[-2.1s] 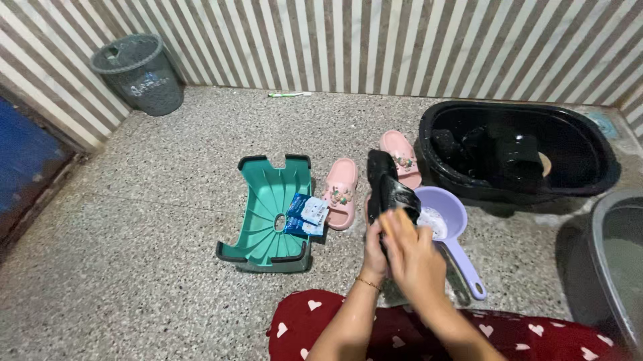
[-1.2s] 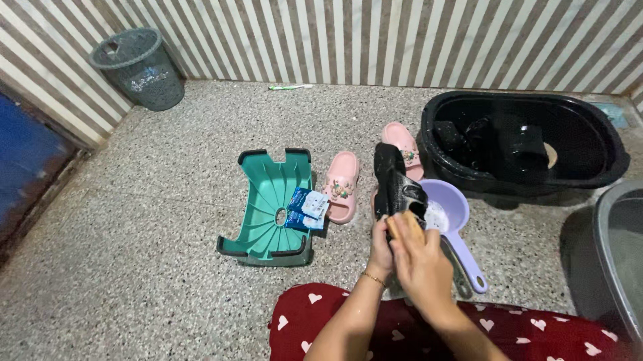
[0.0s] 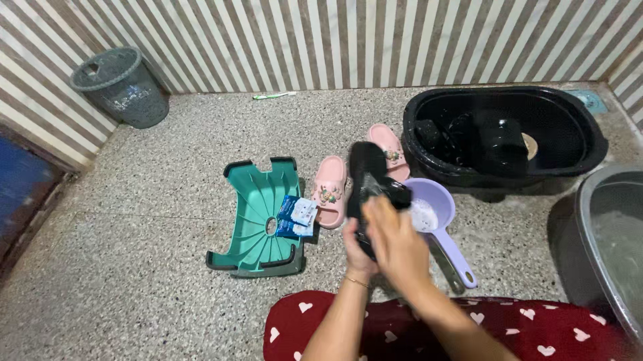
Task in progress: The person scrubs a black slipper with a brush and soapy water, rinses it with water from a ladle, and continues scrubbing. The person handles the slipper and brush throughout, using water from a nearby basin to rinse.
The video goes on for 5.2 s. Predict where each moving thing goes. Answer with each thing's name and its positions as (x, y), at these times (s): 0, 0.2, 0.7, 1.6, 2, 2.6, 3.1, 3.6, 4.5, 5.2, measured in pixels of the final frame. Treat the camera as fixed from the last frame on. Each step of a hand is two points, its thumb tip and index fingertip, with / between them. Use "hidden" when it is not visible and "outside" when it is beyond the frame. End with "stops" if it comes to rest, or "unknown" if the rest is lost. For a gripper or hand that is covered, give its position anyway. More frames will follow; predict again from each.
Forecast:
black two-strap slipper: (372, 193) (335, 190) (357, 199) (407, 216) (405, 205) (380, 188) (397, 219) (406, 234) (392, 185) (377, 193)
wooden scrub brush: (377, 211) (397, 236) (403, 265) (403, 265) (403, 265) (386, 252) (375, 193) (385, 180) (440, 187) (413, 182)
purple plastic water ladle: (430, 210) (430, 210) (430, 210) (489, 189) (491, 217) (480, 208) stops
left hand: (351, 221)/(375, 203) (314, 211)/(336, 192) (338, 211)/(357, 202) (388, 219)/(408, 218) (381, 207)/(401, 206) (350, 202)/(386, 185) (365, 205)/(393, 196) (382, 209)/(409, 207) (393, 201)/(379, 185) (394, 207)/(377, 196)
right hand: (371, 228)/(371, 202) (397, 252)/(406, 226) (439, 233)/(457, 229) (481, 236)/(494, 229) (493, 254)/(498, 257) (384, 260)/(374, 252) (373, 210)/(369, 184) (383, 193)/(384, 172) (441, 180)/(447, 157) (407, 182)/(413, 164)

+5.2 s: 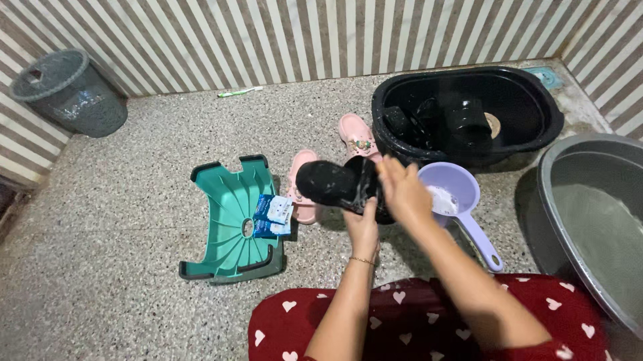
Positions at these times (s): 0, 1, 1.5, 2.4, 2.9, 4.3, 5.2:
black two-strap slipper: (355, 188) (360, 186) (365, 180) (374, 180) (366, 180) (369, 176) (367, 181)
wooden scrub brush: (386, 174) (396, 194) (390, 206) (422, 199) (402, 232) (416, 200) (402, 235)
right hand: (382, 175)/(386, 157) (389, 207)/(391, 189) (387, 220)/(393, 194) (411, 215)/(419, 191) (393, 246)/(396, 216) (408, 216)/(414, 188) (391, 252)/(391, 222)

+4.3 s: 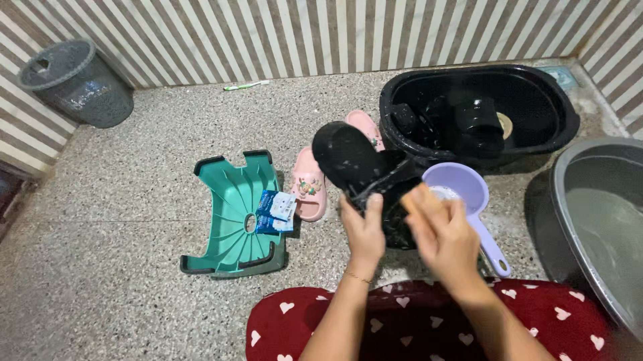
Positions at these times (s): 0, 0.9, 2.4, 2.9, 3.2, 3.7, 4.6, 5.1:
black two-strap slipper: (372, 178) (369, 183) (367, 190) (355, 188) (354, 188) (351, 186) (367, 199) (362, 199)
wooden scrub brush: (419, 204) (403, 239) (452, 196) (443, 225) (417, 214) (385, 192) (411, 164) (409, 172)
left hand: (374, 195)/(349, 184) (371, 198)/(359, 182) (362, 199)/(353, 182) (352, 196)/(338, 180) (354, 194)/(334, 184) (365, 203)/(343, 198) (384, 209)/(378, 204) (376, 209)/(370, 204)
right hand: (411, 220)/(417, 192) (392, 256)/(392, 225) (445, 215)/(453, 194) (452, 210)/(438, 208) (416, 221)/(418, 198) (381, 202)/(386, 178) (405, 163)/(415, 143) (405, 173)/(411, 148)

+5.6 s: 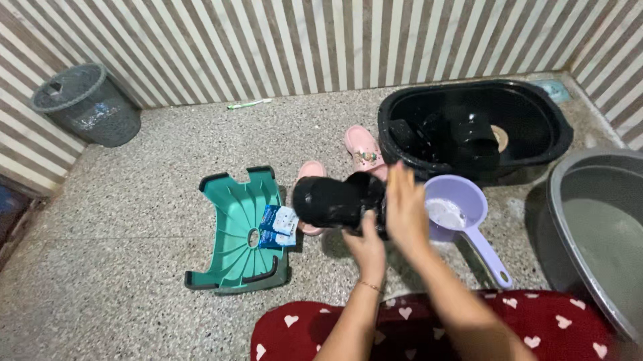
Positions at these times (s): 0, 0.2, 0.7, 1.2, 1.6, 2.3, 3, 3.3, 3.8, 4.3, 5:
black two-strap slipper: (354, 204) (353, 203) (347, 198) (339, 197) (340, 195) (347, 198) (354, 194) (350, 199) (339, 208) (364, 219) (373, 226)
wooden scrub brush: (396, 186) (396, 212) (390, 211) (384, 223) (383, 215) (429, 195) (394, 191) (392, 183) (402, 223) (425, 262) (425, 262)
purple plastic water ladle: (455, 208) (455, 208) (455, 208) (455, 208) (455, 208) (455, 208) (455, 208) (455, 208) (455, 208) (459, 211) (420, 199)
left hand: (370, 214)/(360, 209) (369, 213)/(359, 207) (362, 208)/(351, 202) (355, 206)/(351, 203) (351, 204)/(342, 200) (346, 207)/(341, 198) (368, 213)/(359, 203) (349, 198)/(344, 188) (335, 202)/(322, 199) (355, 208)/(352, 201) (373, 214)/(359, 216)
right hand: (394, 189)/(401, 163) (388, 221)/(395, 197) (377, 227)/(391, 195) (375, 222)/(383, 193) (373, 231)/(384, 200) (436, 188)/(434, 163) (390, 200)/(396, 173) (391, 193)/(397, 162) (398, 227)/(404, 210) (468, 229)/(492, 238) (433, 235)/(446, 221)

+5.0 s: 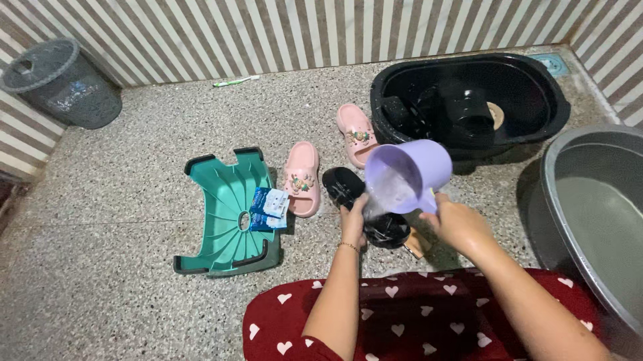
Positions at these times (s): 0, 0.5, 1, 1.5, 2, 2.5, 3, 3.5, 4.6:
black two-strap slipper: (364, 208) (363, 202) (344, 192) (352, 186) (350, 186) (355, 187) (356, 186) (361, 184) (375, 179)
wooden scrub brush: (416, 243) (416, 243) (424, 224) (371, 165) (371, 188) (374, 204) (369, 216) (391, 152) (386, 220)
purple plastic water ladle: (407, 178) (450, 192) (450, 186) stops
left hand: (363, 196)/(350, 199) (357, 192)/(357, 188) (345, 190)/(333, 186) (360, 195)/(349, 188) (354, 192)/(343, 188) (351, 192)/(340, 190) (348, 192)/(335, 188) (373, 200)/(365, 173) (356, 190)/(349, 177)
right hand: (423, 215)/(436, 201) (468, 221)/(481, 217) (412, 223)/(424, 209) (360, 172)/(368, 153) (370, 197)/(372, 176) (374, 213)/(376, 189) (369, 226)/(367, 200) (384, 168)/(388, 141) (384, 229)/(387, 198)

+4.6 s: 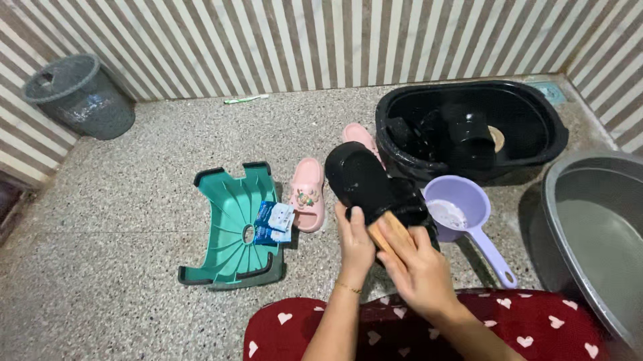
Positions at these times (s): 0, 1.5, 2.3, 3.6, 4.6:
black two-strap slipper: (379, 196) (383, 193) (388, 206) (391, 204) (381, 197)
wooden scrub brush: (391, 237) (400, 237) (430, 208) (433, 213) (415, 222)
left hand: (360, 206)/(352, 193) (360, 213)/(358, 195) (369, 217)/(367, 197) (368, 215)/(371, 193) (381, 217)/(367, 198)
right hand: (388, 246)/(391, 215) (393, 253)/(398, 214) (414, 234)/(425, 202) (420, 231)/(434, 197) (405, 236)/(416, 207)

